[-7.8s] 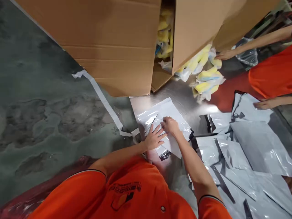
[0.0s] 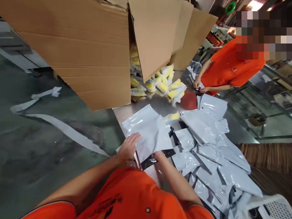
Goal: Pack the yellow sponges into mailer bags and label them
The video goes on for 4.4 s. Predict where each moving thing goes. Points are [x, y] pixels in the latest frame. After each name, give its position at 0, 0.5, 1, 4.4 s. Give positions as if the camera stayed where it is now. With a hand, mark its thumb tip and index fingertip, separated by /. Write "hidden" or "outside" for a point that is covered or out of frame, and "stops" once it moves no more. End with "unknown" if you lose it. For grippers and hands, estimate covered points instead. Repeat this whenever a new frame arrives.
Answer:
white mailer bag: [151, 139] [151, 135] [152, 146] [146, 161]
long white label backing strip: [64, 128] [64, 128] [64, 128] [65, 176]
left hand: [136, 145]/[143, 138] [143, 154]/[149, 143] [146, 150]/[144, 156] outside

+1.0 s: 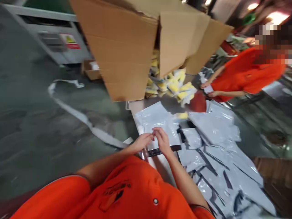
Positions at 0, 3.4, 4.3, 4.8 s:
white mailer bag: [160, 134] [153, 146] [159, 131] [159, 132]
long white label backing strip: [84, 120] [80, 154] [77, 121] [77, 121]
left hand: [153, 137]/[151, 143] [38, 218]/[37, 210] [140, 145]/[147, 142] [141, 133]/[139, 138]
right hand: [152, 131]/[147, 130] [131, 171]/[132, 168] [174, 134]/[173, 132] [172, 142]/[173, 145]

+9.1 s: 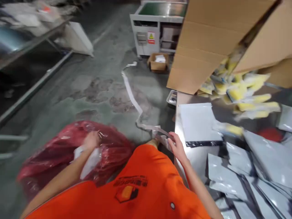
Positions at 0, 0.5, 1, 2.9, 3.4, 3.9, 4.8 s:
white mailer bag: [199, 124] [199, 124] [196, 117] [197, 127] [220, 115] [192, 137] [194, 126]
yellow sponge in clear wrapper: [231, 129] [229, 126] [237, 127] hidden hidden hidden hidden
long white label backing strip: [136, 106] [143, 93] stops
right hand: [170, 138]/[169, 134] [218, 122]/[218, 123] [232, 128]/[233, 130] [216, 134]/[218, 131] [243, 129]/[240, 132] [206, 150]/[202, 152] [197, 121]/[197, 119]

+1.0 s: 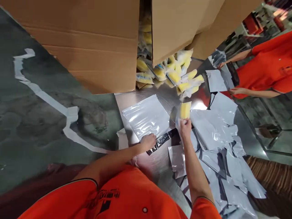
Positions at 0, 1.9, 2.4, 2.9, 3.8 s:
white mailer bag: [147, 120] [150, 134] [163, 122] [147, 151] [145, 137]
left hand: [157, 139]/[156, 138] [140, 153]/[148, 150] unknown
right hand: [180, 119]/[182, 119] [169, 131]/[171, 126] [185, 127]/[184, 128] [164, 154]/[163, 154] [148, 128]/[149, 124]

